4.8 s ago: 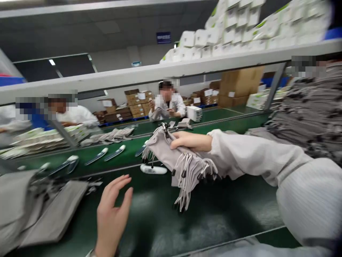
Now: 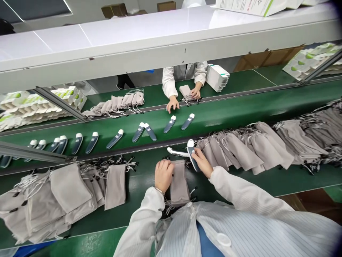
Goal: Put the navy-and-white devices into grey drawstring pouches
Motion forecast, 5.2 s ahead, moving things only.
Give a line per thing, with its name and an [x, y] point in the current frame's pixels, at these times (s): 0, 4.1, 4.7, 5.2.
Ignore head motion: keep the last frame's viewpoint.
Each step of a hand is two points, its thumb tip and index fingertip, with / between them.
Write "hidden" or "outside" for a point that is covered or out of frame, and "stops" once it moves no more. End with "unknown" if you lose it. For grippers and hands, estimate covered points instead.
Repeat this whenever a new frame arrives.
grey drawstring pouch: hidden [190, 171] [288, 130] hidden
left hand: [172, 167]/[174, 167] [166, 156]/[162, 158] [170, 161]/[170, 159] [169, 161]/[170, 165]

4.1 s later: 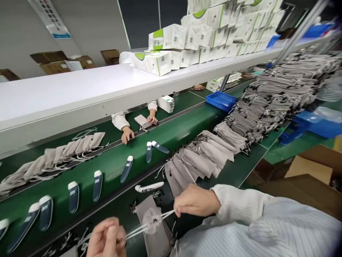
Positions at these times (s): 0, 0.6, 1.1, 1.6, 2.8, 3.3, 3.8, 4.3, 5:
navy-and-white device: [149, 152] [149, 152] [149, 152] [149, 152] [149, 152] [177, 133] [166, 131] [148, 196] hidden
grey drawstring pouch: [153, 221] [221, 136] hidden hidden hidden hidden hidden hidden hidden
grey drawstring pouch: hidden hidden hidden [148, 228] [222, 139] hidden hidden hidden hidden
grey drawstring pouch: hidden hidden hidden hidden hidden hidden [148, 226] [149, 243] [205, 180]
left hand: [120, 218]/[119, 220] [141, 207]/[142, 203] [138, 210]/[141, 215] [138, 214]/[139, 219] [142, 209]/[142, 207] [140, 211]/[141, 208] [138, 214]/[142, 213] [145, 219]/[146, 222] [148, 217]/[147, 208]
right hand: [175, 208]/[174, 216] [209, 128]/[207, 131] [168, 136]/[169, 134] unknown

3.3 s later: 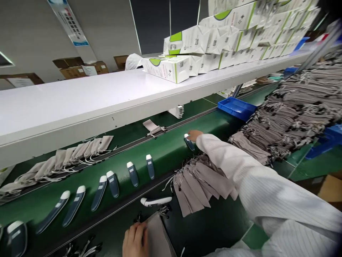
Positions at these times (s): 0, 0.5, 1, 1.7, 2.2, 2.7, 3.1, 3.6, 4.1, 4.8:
navy-and-white device: [189, 142] [178, 140] [155, 216] hidden hidden hidden hidden hidden hidden hidden
navy-and-white device: [150, 166] [150, 166] [150, 166] [150, 166] [150, 166] [146, 188] [142, 216] hidden hidden hidden
grey drawstring pouch: hidden [155, 255] outside [233, 215] hidden hidden hidden hidden hidden hidden
grey drawstring pouch: hidden hidden hidden hidden hidden outside outside outside [251, 142] hidden
left hand: [145, 230]/[147, 226] [144, 238]/[148, 236] [153, 250]/[154, 254] [156, 244]/[154, 231] [147, 232]/[149, 228] [142, 234]/[147, 233] [148, 243]/[147, 250] outside/[122, 254] [147, 228]/[145, 224] [144, 228]/[147, 226]
right hand: [187, 136]/[188, 134] [171, 135]/[172, 134] [153, 222]/[148, 211] [232, 184]/[220, 191] [195, 148]/[194, 147] unknown

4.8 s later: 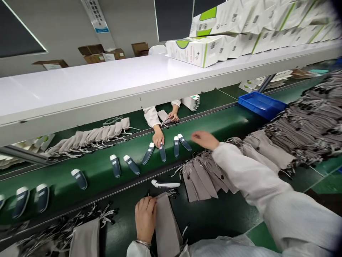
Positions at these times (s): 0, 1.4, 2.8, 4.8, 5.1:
navy-and-white device: [176, 146] [176, 146] [182, 134] hidden hidden
navy-and-white device: [148, 153] [148, 153] [148, 153] hidden [185, 126]
grey drawstring pouch: [167, 224] [170, 241] hidden hidden hidden
grey drawstring pouch: hidden hidden hidden [160, 227] [160, 234]
left hand: [154, 202]/[156, 201] [126, 232]/[131, 228] [154, 203]/[158, 204] [146, 213]/[148, 214] [149, 215]/[148, 221]
right hand: [192, 138]/[192, 137] [194, 240]/[193, 252] [176, 131]/[179, 124] unknown

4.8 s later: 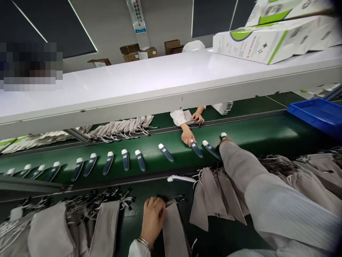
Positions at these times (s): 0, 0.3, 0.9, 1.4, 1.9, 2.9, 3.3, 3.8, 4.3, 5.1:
navy-and-white device: [166, 153] [166, 153] [166, 153] [166, 153] [166, 153] [166, 153] [166, 153] [166, 153] [202, 145] hidden
grey drawstring pouch: [174, 229] [175, 238] [180, 249] [228, 196] hidden hidden hidden hidden hidden hidden
grey drawstring pouch: hidden hidden hidden hidden [176, 231] [179, 249] [235, 239] hidden hidden hidden
grey drawstring pouch: hidden hidden hidden hidden hidden hidden hidden [177, 231] [175, 233] [201, 234]
left hand: [161, 210]/[164, 212] [166, 215]/[165, 221] [171, 229]/[166, 231] [170, 208]/[170, 202] [164, 205]/[165, 208] [177, 223]/[173, 226] [172, 212]/[172, 203] [166, 204]/[167, 205] [169, 211]/[168, 217] [159, 214]/[162, 208]

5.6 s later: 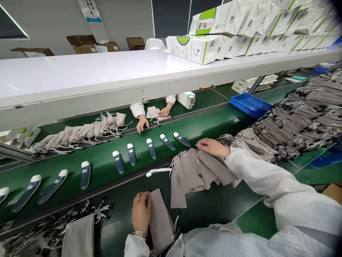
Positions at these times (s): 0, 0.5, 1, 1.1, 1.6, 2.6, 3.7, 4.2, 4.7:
stack of grey drawstring pouches: [160, 221] [160, 221] [160, 225] [158, 228] [156, 237] outside [142, 244] [143, 233] [144, 224]
navy-and-white device: [182, 140] [178, 135] [180, 139] [180, 152] [169, 206] hidden hidden hidden hidden
navy-and-white device: [167, 142] [167, 142] [167, 142] [167, 142] [167, 142] [167, 142] [167, 142] [175, 135] [180, 132]
left hand: [148, 198]/[150, 193] [146, 200]/[149, 199] [154, 212]/[163, 200] [149, 212]/[153, 203] [147, 243]/[145, 247] [142, 220]/[142, 223] [132, 222]/[131, 217] unknown
right hand: [197, 145]/[196, 148] [177, 137]/[179, 135] [178, 130]/[180, 126] [179, 138]/[180, 134] [170, 182]/[169, 176] [151, 209]/[147, 210] [164, 204]/[169, 201] unknown

